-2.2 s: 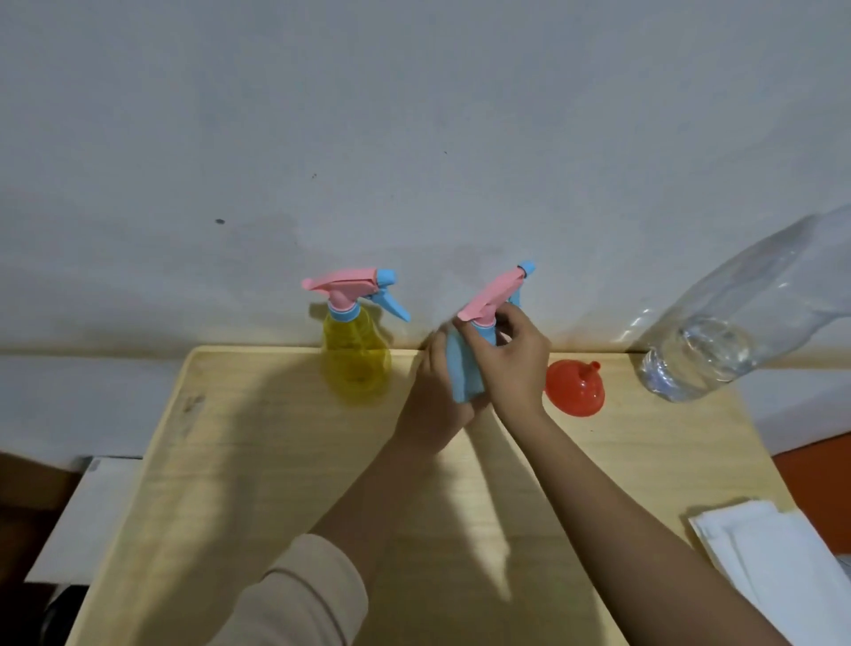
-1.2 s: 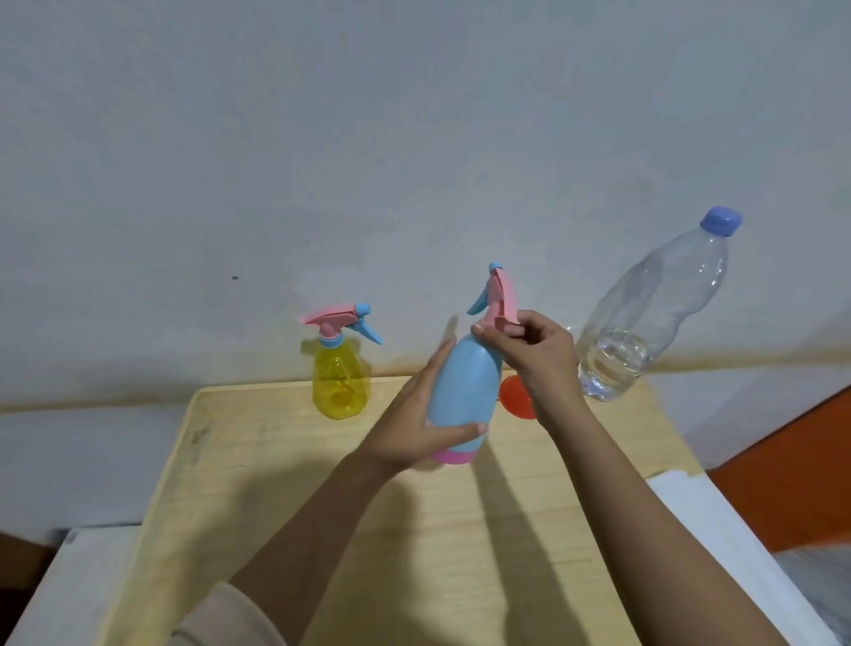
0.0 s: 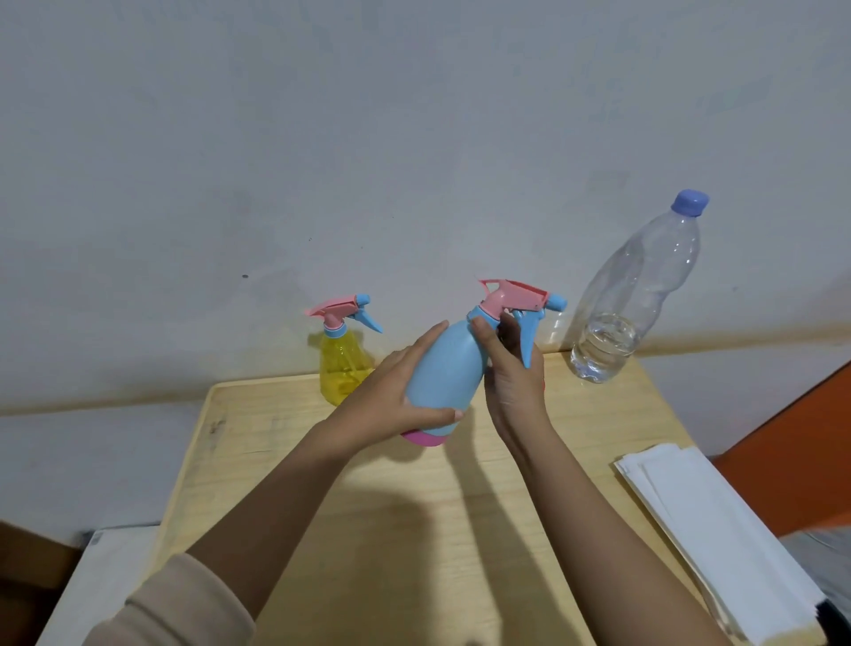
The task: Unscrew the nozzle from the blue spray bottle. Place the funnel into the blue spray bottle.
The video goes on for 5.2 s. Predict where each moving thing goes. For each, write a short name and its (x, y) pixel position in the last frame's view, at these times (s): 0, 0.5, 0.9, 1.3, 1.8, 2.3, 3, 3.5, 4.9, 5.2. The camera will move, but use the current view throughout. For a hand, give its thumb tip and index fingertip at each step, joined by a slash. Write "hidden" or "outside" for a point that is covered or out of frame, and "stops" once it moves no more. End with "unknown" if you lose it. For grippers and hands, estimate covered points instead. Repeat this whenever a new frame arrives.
blue spray bottle body: (447, 376) (451, 370) (447, 386) (421, 420) (414, 443) (411, 451) (417, 445) stops
pink and blue spray nozzle: (516, 300) (516, 293) (570, 266) (587, 314) (476, 435) (466, 445) stops
red funnel: (517, 380) (517, 380) (517, 380) (517, 380) (517, 380) (517, 380) (510, 382) (507, 391) (501, 383) (488, 387)
left hand: (465, 409)/(445, 317) (469, 403)/(450, 309) (465, 423)/(447, 333) (445, 450)/(416, 376) (440, 468)/(400, 408) (432, 459)/(389, 416) (443, 455)/(398, 416) (440, 458)/(397, 417) (434, 461)/(404, 411) (431, 458)/(405, 405)
right hand: (473, 322)/(480, 311) (486, 314)/(472, 321) (526, 277)/(526, 282) (543, 333)/(546, 332) (471, 460)/(486, 461) (514, 413)/(536, 390) (497, 394)/(518, 362) (491, 407)/(514, 371) (492, 382)/(512, 377) (478, 381)/(500, 372)

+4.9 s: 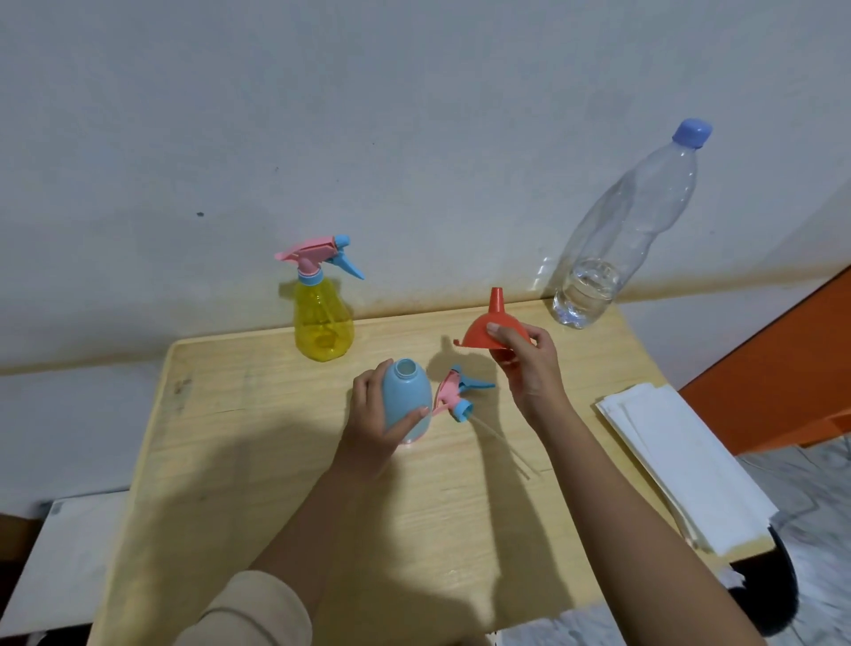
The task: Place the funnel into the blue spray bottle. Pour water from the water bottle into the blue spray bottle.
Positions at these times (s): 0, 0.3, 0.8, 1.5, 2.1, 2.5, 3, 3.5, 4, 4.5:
red funnel: (493, 329) (483, 332) (419, 333) (390, 336) (406, 341) stops
clear plastic water bottle: (625, 230) (625, 230) (625, 230) (625, 230) (625, 230) (633, 218) (646, 293) (647, 386) (658, 409) (651, 430)
blue bottle cap: (691, 133) (691, 133) (691, 133) (691, 133) (691, 133) (692, 138) (735, 204) (757, 313) (833, 336) (839, 330)
left hand: (426, 410)/(390, 362) (422, 407)/(392, 355) (416, 398)/(393, 359) (416, 398)/(381, 371) (639, 268)/(599, 236) (681, 215)/(626, 172) (698, 301)/(631, 236) (743, 428)/(648, 333) (774, 317)/(793, 293) (820, 314)/(762, 276)
right hand: (486, 327)/(504, 323) (474, 326)/(495, 317) (378, 355)/(402, 296) (372, 341)/(380, 297) (617, 300)/(652, 272) (607, 268)/(630, 239) (606, 350)/(637, 306) (593, 445)/(642, 393) (656, 424)/(699, 320) (636, 402)/(705, 318)

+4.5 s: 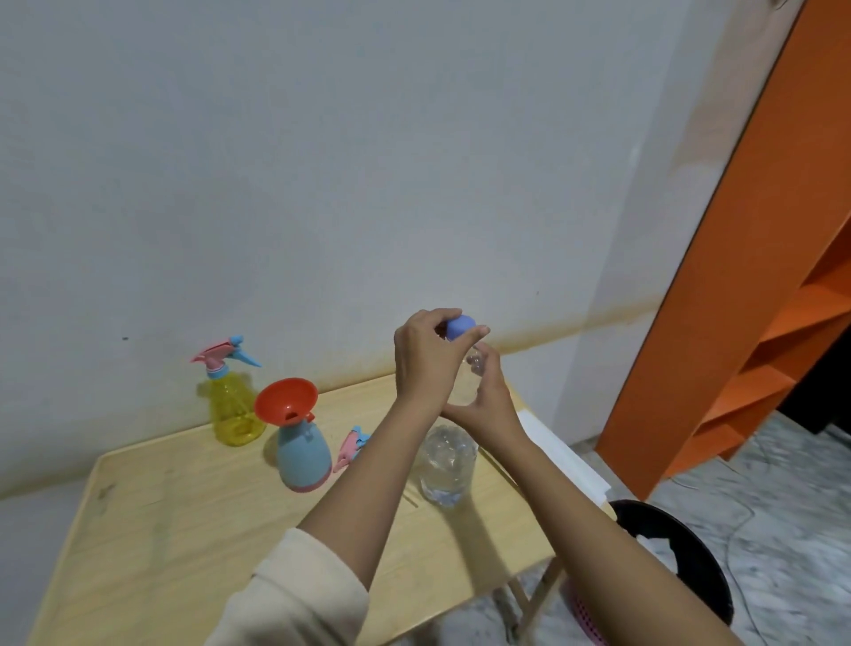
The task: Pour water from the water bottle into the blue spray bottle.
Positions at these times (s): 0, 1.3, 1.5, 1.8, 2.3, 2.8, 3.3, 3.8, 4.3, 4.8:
clear plastic water bottle: (455, 426) (454, 417) (453, 413) (449, 410) (450, 401) (455, 402) (388, 392) (373, 401) (409, 394) (436, 381)
blue bottle cap: (460, 328) (461, 328) (455, 323) (404, 319) (355, 525) (344, 527) stops
left hand: (485, 324)/(461, 310) (480, 322)/(475, 302) (473, 316)/(468, 301) (427, 310)/(415, 298) (368, 532)/(359, 519) (438, 395)/(410, 364) (392, 358)/(334, 334) (363, 375)/(309, 360) (354, 388)/(307, 390) (351, 383)/(312, 393)
right hand: (422, 403)/(467, 343) (421, 406)/(465, 346) (422, 407)/(467, 345) (421, 409)/(465, 342) (426, 409)/(470, 344) (429, 459)/(464, 383) (384, 438)/(398, 358) (364, 436)/(375, 357) (405, 422)/(378, 357) (413, 398)/(383, 349)

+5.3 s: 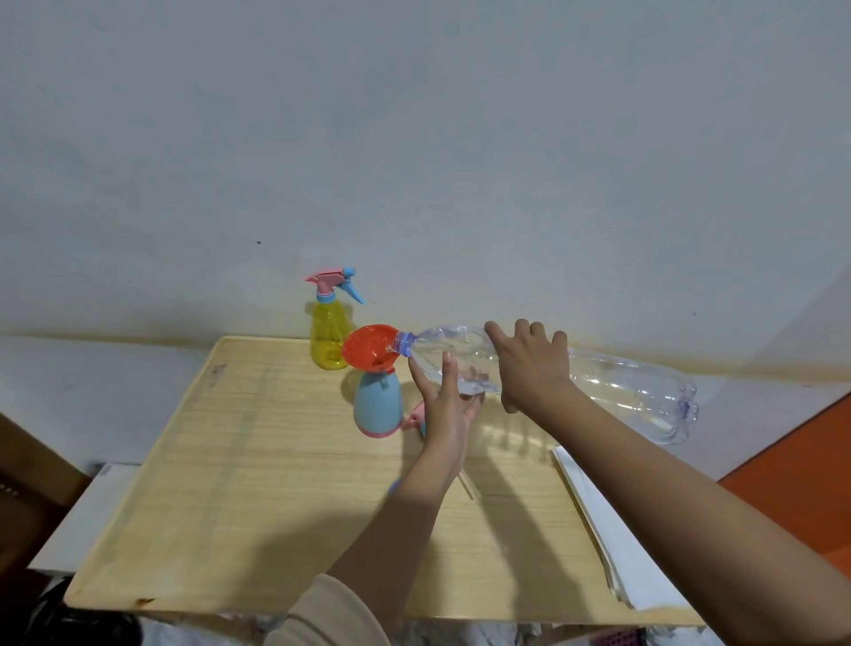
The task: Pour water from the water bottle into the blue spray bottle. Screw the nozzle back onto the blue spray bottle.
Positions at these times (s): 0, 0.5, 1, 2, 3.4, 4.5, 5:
blue spray bottle body: (378, 404) (378, 404) (378, 404) (378, 404) (378, 404) (369, 399) (360, 406)
red funnel: (372, 348) (372, 348) (372, 348) (372, 348) (372, 348) (417, 325) (452, 399)
clear plastic water bottle: (548, 378) (548, 383) (548, 387) (573, 357) (577, 372) stops
left hand: (447, 351)/(414, 345) (452, 353)/(415, 347) (453, 354)/(415, 346) (608, 346)/(568, 274) (483, 404)/(475, 380) (384, 400)/(362, 371) (376, 409)/(353, 376)
right hand: (511, 385)/(493, 324) (514, 391)/(496, 329) (511, 393)/(495, 332) (537, 381)/(584, 333) (534, 436)/(552, 416) (401, 346)/(440, 318) (448, 419)/(482, 403)

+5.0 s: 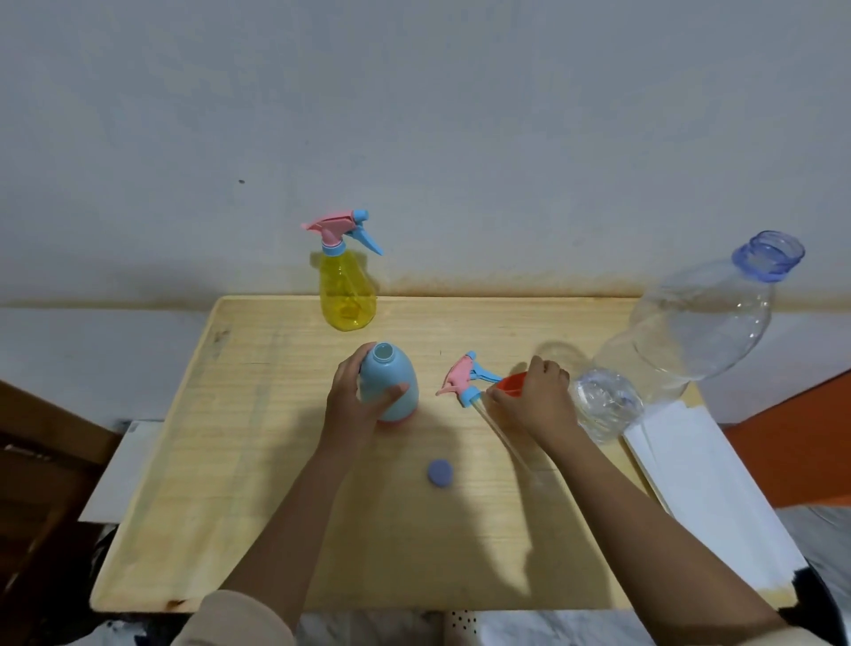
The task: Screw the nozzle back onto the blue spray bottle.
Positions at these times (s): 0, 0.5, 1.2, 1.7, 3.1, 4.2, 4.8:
blue spray bottle body: (388, 381) (388, 380) (388, 381) (386, 382) (421, 311) (422, 318) (451, 330)
pink and blue spray nozzle: (461, 377) (454, 374) (459, 198) (391, 298) (452, 201) (452, 166) (516, 191)
red funnel: (512, 385) (531, 392) stops
left hand: (408, 384)/(376, 345) (404, 386)/(375, 344) (405, 386)/(379, 345) (406, 383)/(372, 347) (446, 346)/(399, 268) (454, 357)/(393, 260) (475, 395)/(417, 262)
right hand: (491, 387)/(529, 366) (456, 384)/(468, 371) (437, 226)/(440, 222) (380, 327)/(382, 307) (443, 226)/(415, 232) (438, 221)/(451, 200) (483, 228)/(479, 228)

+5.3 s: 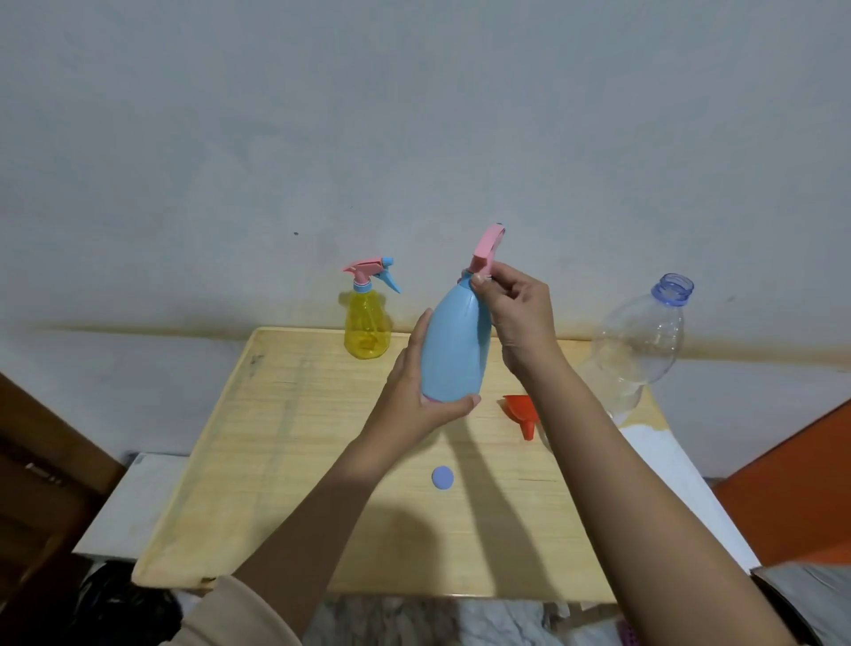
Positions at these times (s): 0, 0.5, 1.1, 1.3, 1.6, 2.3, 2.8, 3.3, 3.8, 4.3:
blue spray bottle body: (456, 346) (421, 431) (375, 576) (360, 624) outside (290, 642) (280, 639) (372, 454) (454, 352) (451, 319)
pink and blue spray nozzle: (487, 250) (461, 317) (394, 439) (360, 486) (312, 506) (301, 495) (296, 491) (390, 370) (461, 299) (464, 279)
left hand: (481, 399)/(432, 307) (457, 481)/(392, 386) (331, 583)/(328, 559) outside outside/(258, 637) (237, 638)/(236, 635) (235, 619)/(239, 619) (403, 478)/(380, 427) (466, 368)/(461, 333) (469, 320)/(449, 309)
right hand: (472, 279)/(465, 272) (404, 326)/(454, 324) (374, 452)/(375, 460) (347, 504)/(350, 513) (310, 525)/(314, 532) (283, 528)/(279, 504) (287, 515)/(279, 522) (368, 376)/(387, 362) (449, 315)/(472, 295) (453, 285)/(478, 270)

